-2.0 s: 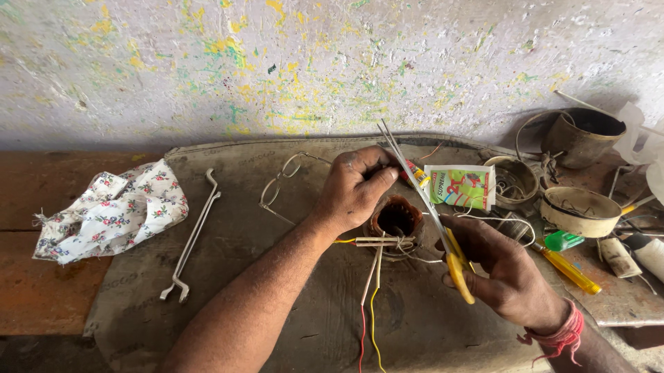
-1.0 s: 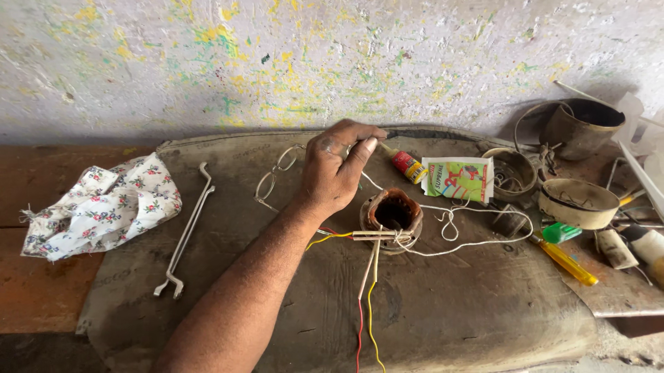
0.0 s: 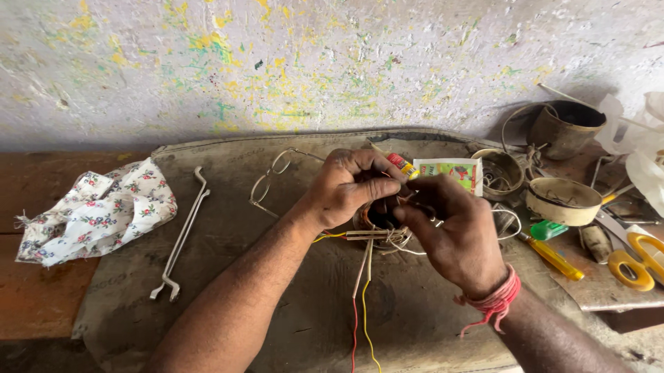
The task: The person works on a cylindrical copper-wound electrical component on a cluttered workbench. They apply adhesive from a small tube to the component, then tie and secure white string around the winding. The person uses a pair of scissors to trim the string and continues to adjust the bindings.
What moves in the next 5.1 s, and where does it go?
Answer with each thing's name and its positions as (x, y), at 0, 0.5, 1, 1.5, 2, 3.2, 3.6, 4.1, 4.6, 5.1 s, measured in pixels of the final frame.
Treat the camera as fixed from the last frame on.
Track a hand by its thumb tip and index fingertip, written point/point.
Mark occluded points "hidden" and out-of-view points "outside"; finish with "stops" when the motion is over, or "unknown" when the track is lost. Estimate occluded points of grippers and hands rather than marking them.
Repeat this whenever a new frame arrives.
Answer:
white binding string: (415, 251) (444, 223) (444, 227) (447, 228) (446, 228) (449, 221) (448, 223) (404, 204) (414, 153) (413, 196)
left hand: (395, 183)/(398, 180) (363, 148)/(351, 160) (378, 166)/(369, 171) (390, 190)/(385, 188) (391, 212)/(391, 207) (386, 220)/(395, 220) (383, 221)/(384, 220) (384, 150)/(374, 151) (375, 251)/(382, 211) (374, 242)/(377, 224)
right hand: (398, 214)/(407, 184) (420, 256)/(430, 264) (433, 277)/(442, 278) (422, 274)/(427, 271) (421, 274)/(428, 272) (403, 261)/(409, 252) (397, 259)/(407, 247) (418, 237)/(431, 219) (490, 32)/(472, 40) (484, 104)/(486, 63)

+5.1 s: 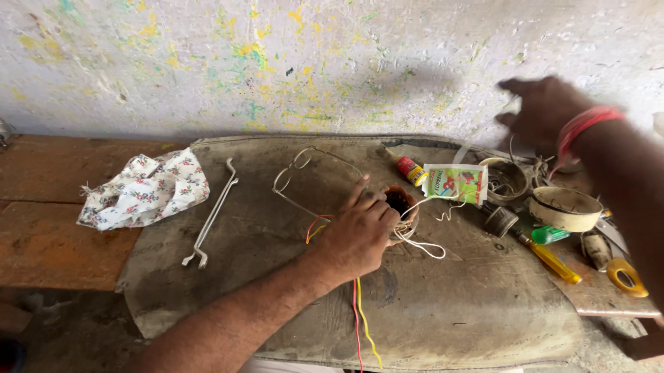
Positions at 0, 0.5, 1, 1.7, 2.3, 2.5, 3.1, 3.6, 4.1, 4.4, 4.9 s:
white binding string: (427, 201) (408, 247) (397, 194) (387, 214) (399, 189) (396, 188) (397, 196) (401, 179) (400, 193) stops
left hand: (388, 234)/(392, 218) (371, 238)/(384, 216) (385, 234)/(364, 226) (373, 231)/(365, 229) (380, 239)/(385, 213) (381, 243)/(386, 214) (382, 244)/(388, 213) (384, 219)/(396, 203) (372, 210)/(382, 190) (392, 222)/(405, 190) (382, 218)/(399, 201)
right hand: (498, 119)/(502, 83) (404, 212)/(388, 200) (415, 170)/(410, 165) (391, 198)/(376, 196) (414, 160)/(399, 168) (399, 157)/(395, 169) (397, 153)/(402, 168) (410, 153)/(409, 167) stops

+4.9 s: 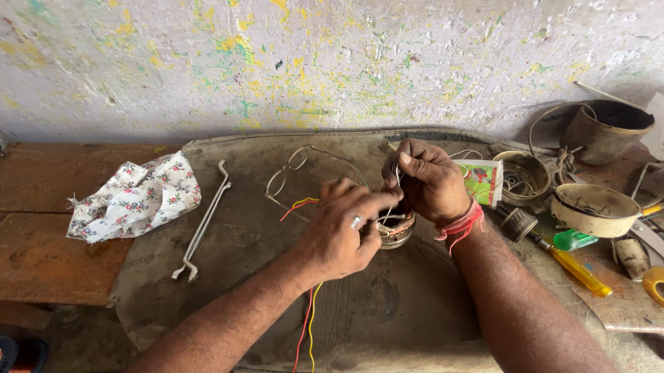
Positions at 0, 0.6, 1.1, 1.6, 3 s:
white binding string: (395, 194) (394, 200) (392, 201) (425, 220) (428, 222)
left hand: (373, 226)/(390, 207) (382, 247)/(380, 223) (377, 237)/(379, 228) (374, 237)/(373, 229) (346, 234)/(358, 209)
right hand: (406, 151)/(404, 166) (408, 151)/(405, 167) (402, 187)/(399, 193) (382, 282)/(382, 273) (380, 291)/(381, 282)

